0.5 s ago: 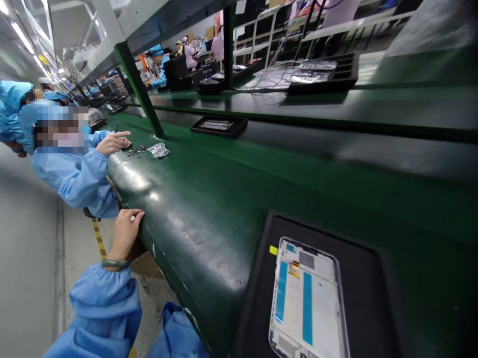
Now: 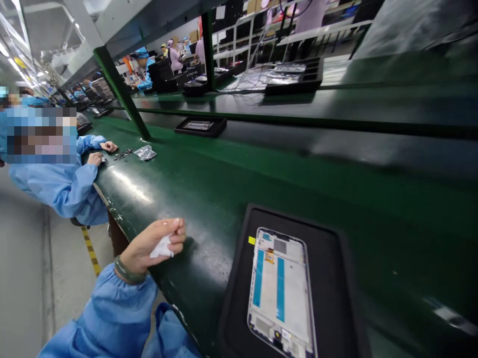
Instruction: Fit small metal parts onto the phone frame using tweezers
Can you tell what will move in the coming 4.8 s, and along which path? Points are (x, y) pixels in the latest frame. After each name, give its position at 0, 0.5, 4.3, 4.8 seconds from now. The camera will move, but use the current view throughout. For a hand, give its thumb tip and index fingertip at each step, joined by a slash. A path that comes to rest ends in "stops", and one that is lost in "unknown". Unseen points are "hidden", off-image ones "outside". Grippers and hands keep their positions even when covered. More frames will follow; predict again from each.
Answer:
white wipe: (162, 248) (269, 316) hidden (213, 223)
left hand: (182, 223)/(178, 230) (340, 325)/(308, 328) unknown

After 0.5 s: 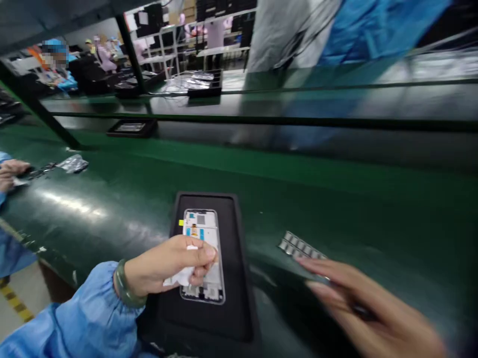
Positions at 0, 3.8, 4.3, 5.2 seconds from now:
black tweezers: (351, 303) hidden hidden (370, 256)
white wipe: (181, 273) hidden (145, 216) hidden

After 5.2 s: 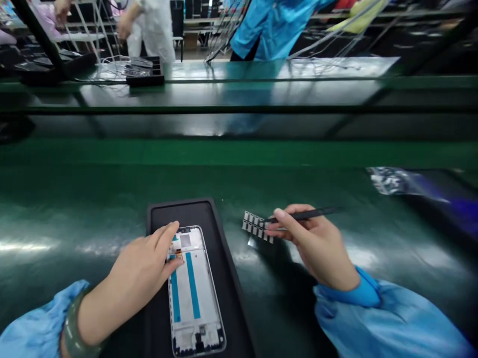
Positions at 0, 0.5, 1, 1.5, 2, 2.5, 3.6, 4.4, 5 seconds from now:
black tweezers: (300, 215) (329, 237) (414, 255) (318, 236) (333, 228) (278, 222) (210, 214) stops
clear sheet of metal parts: (258, 228) (270, 235) (259, 230) (263, 235) (265, 237) hidden (252, 222) stops
white wipe: hidden hidden hidden hidden (256, 237) (197, 235) hidden hidden hidden
small metal bracket: hidden hidden hidden hidden (287, 227) (220, 230) (180, 228) stops
left hand: (178, 252)/(177, 223) (264, 247)/(269, 225) (271, 246)/(272, 233) (270, 244)/(272, 232) (293, 253)/(281, 234) (223, 239)/(219, 246) (178, 252)/(177, 239) (177, 254)/(178, 240) (178, 251)/(183, 237)
right hand: (274, 210)/(284, 213) (289, 227)/(300, 232) (370, 237)/(371, 242) (294, 226)/(298, 235) (314, 217)/(316, 228) (236, 221)/(251, 222) (187, 219)/(194, 221) (187, 219)/(192, 220) (186, 221)/(191, 222)

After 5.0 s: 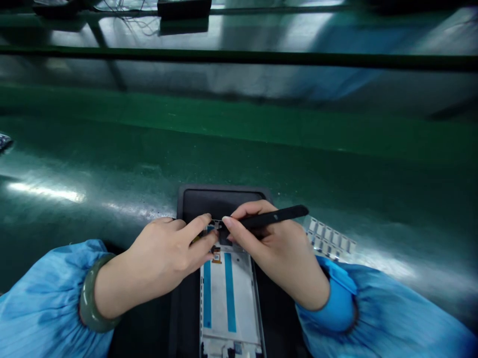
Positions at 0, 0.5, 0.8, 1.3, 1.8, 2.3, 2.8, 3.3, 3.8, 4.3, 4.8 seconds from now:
black tweezers: (265, 219) (273, 213) (271, 214) (264, 215) (265, 215) (263, 219) (268, 228) (269, 239) (270, 233) (266, 230) (274, 226)
right hand: (226, 218)/(231, 219) (231, 211)/(236, 206) (230, 212)/(237, 212) (227, 212)/(230, 213) (229, 213)/(232, 213) (228, 214)/(230, 214) (229, 220)/(231, 218) (228, 225)/(231, 224) (225, 225)/(231, 221) (223, 223)/(229, 219) (232, 221)/(239, 218)

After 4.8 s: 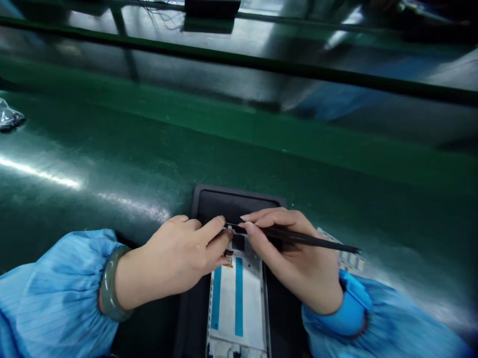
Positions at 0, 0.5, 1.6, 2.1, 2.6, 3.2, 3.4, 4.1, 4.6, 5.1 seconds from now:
black tweezers: (295, 237) (292, 246) (293, 240) (284, 227) (285, 230) (285, 232) (296, 229) (287, 231) (278, 240) (315, 216)
left hand: (227, 259)/(230, 235) (228, 257)/(230, 231) (228, 222)/(221, 222) (221, 237)/(217, 220) (220, 235)/(217, 220) (222, 239)/(217, 222) (221, 235)/(216, 220) (222, 236)/(216, 219) (222, 236)/(216, 220) (290, 345)/(262, 304)
right hand: (248, 226)/(258, 225) (243, 232)/(249, 231) (246, 225)/(251, 226) (242, 219)/(248, 216) (247, 220)/(251, 219) (248, 219)/(254, 220) (250, 220)/(257, 220) (247, 224)/(253, 222) (243, 227)/(244, 227) (270, 207)/(278, 207)

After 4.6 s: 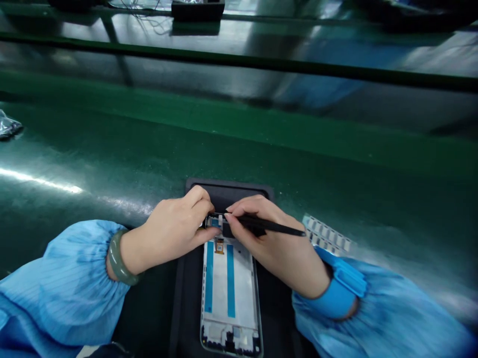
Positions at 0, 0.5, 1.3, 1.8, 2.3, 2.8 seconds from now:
black tweezers: (263, 224) (295, 199) (329, 200) (266, 205) (262, 237) (272, 231)
phone frame with blue strips: (230, 282) (230, 282) (230, 282) (224, 271) (207, 266) (205, 277)
left hand: (214, 226)/(209, 212) (277, 320)/(253, 285) (297, 340)/(249, 252) (246, 285)/(216, 232) (205, 289)/(193, 223) (191, 260)/(193, 225)
right hand: (232, 215)/(232, 215) (255, 194)/(263, 194) (318, 182)/(297, 192) (249, 213)/(240, 209) (233, 240)/(209, 229) (245, 227)/(242, 237)

